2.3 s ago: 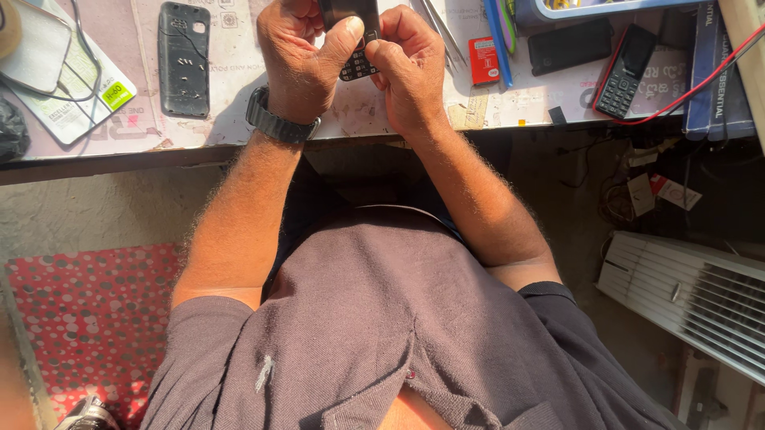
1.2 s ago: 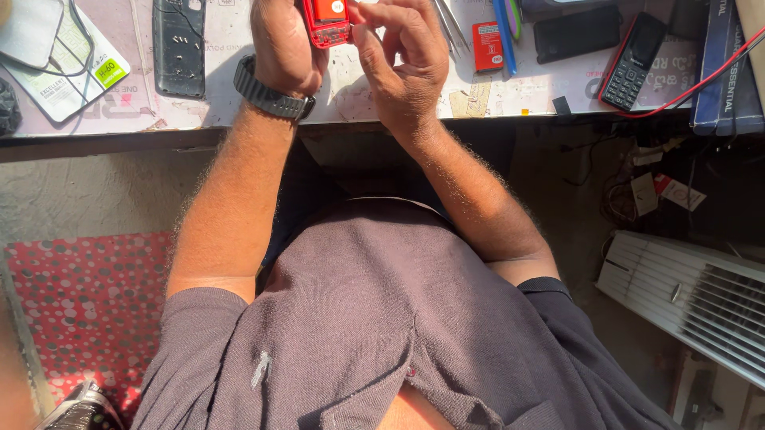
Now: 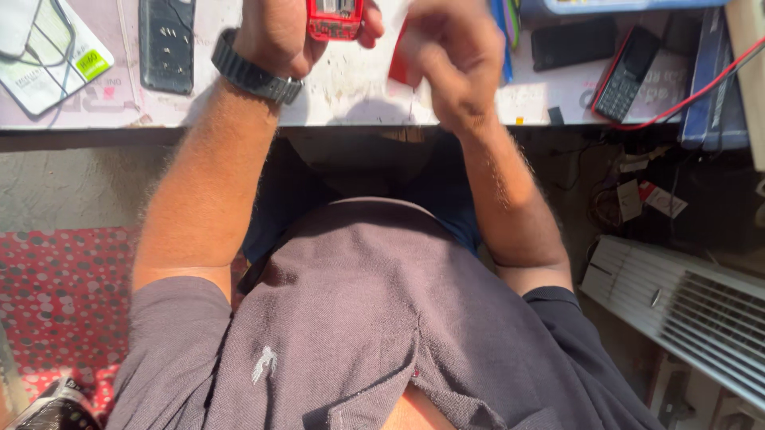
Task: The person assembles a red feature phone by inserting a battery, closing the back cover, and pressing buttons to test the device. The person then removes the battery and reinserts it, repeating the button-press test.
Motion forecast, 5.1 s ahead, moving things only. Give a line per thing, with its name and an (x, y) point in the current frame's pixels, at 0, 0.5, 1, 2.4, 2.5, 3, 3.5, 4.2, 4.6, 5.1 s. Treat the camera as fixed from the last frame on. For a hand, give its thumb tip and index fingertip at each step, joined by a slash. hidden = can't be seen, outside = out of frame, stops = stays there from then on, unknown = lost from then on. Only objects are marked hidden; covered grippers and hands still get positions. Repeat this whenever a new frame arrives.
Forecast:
red feature phone with black keypad: (336, 10) hidden hidden outside outside outside outside outside stops
red-orange phone battery: (406, 57) (331, 152) (349, 135) (344, 122) stops
right hand: (405, 45)/(401, 24) (307, 168)/(297, 165) (334, 155)/(312, 163) (327, 141)/(304, 146) (327, 141)/(304, 146) (328, 143)/(304, 146) stops

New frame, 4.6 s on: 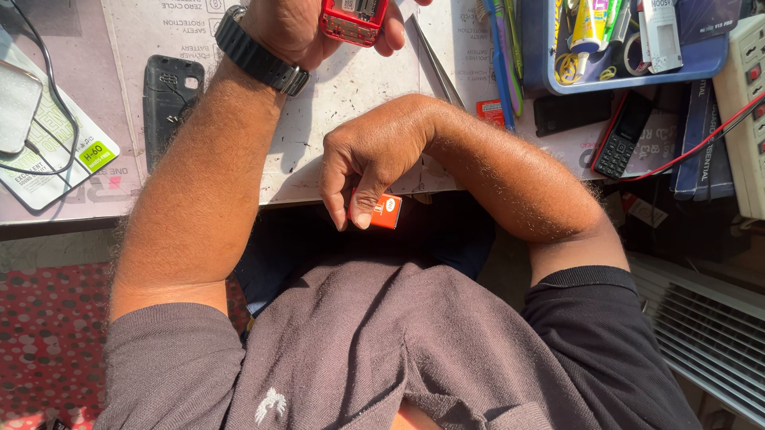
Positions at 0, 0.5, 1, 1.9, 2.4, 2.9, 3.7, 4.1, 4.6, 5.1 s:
red feature phone with black keypad: (355, 11) (355, 12) outside outside outside outside outside (349, 95) (339, 120) (332, 106)
red-orange phone battery: (378, 210) (378, 211) (377, 209) (379, 208) (379, 208) (381, 207) (463, 117) (419, 93) (423, 122) (426, 108)
left hand: outside outside outside outside outside outside outside (332, 55)/(380, 62) (325, 83)/(371, 73) (296, 74)/(360, 62)
right hand: (363, 231)/(340, 229) (364, 233)/(340, 231) (366, 232)/(341, 229) (363, 229)/(342, 227) (365, 228)/(343, 227) (365, 227)/(345, 225) (463, 108)/(438, 82) (434, 93)/(428, 37) (430, 91)/(440, 57) (421, 92)/(431, 78)

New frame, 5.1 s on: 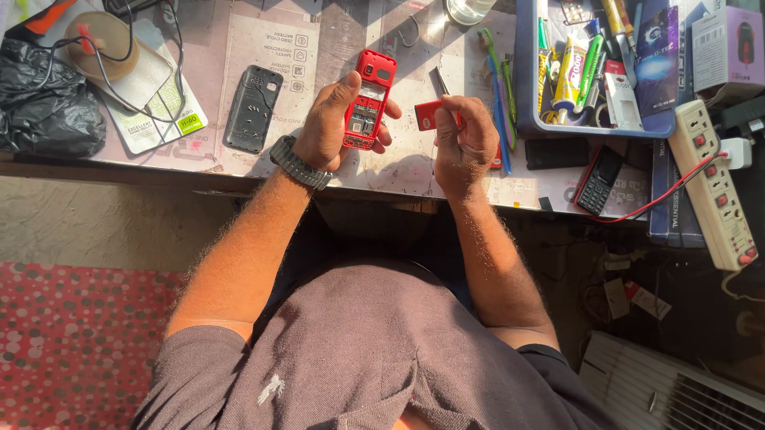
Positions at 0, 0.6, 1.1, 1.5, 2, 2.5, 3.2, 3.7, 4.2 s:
red feature phone with black keypad: (369, 99) (370, 101) (368, 101) (369, 100) (363, 120) (360, 129) stops
red-orange phone battery: (438, 113) (435, 116) (431, 120) (429, 120) (448, 121) (448, 131) (445, 136) stops
left hand: (351, 64)/(393, 78) (347, 69)/(393, 85) (345, 70)/(390, 85) (343, 73)/(390, 86) (338, 88)/(386, 106) (335, 114)/(380, 122) (326, 111)/(374, 128) (333, 111)/(376, 137) (333, 106)/(375, 130)
right hand: (435, 103)/(443, 90) (429, 117)/(446, 93) (426, 121)/(441, 98) (424, 124)/(440, 102) (491, 111)/(465, 103) (511, 117)/(473, 105) (517, 125)/(469, 115) unknown

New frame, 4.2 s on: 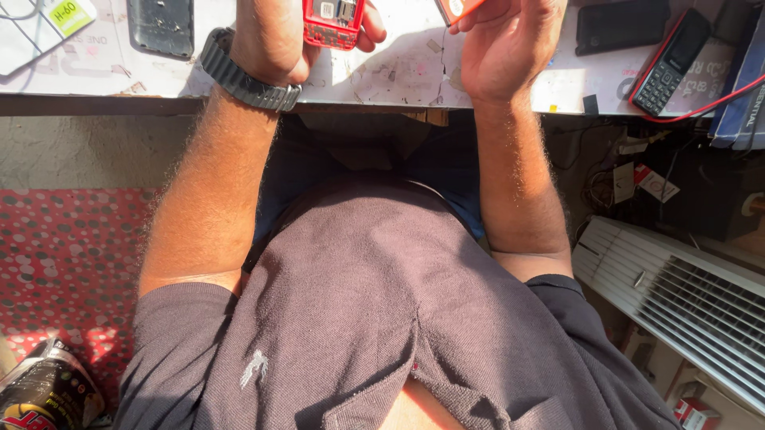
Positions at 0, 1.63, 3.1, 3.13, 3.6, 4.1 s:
red feature phone with black keypad: (333, 13) (370, 5) outside outside outside outside
red-orange phone battery: (460, 8) (438, 8) (426, 9) (426, 10) (420, 8) outside
left hand: outside/(360, 2) outside outside outside outside outside
right hand: outside outside (436, 7)/outside (435, 8)/outside outside outside

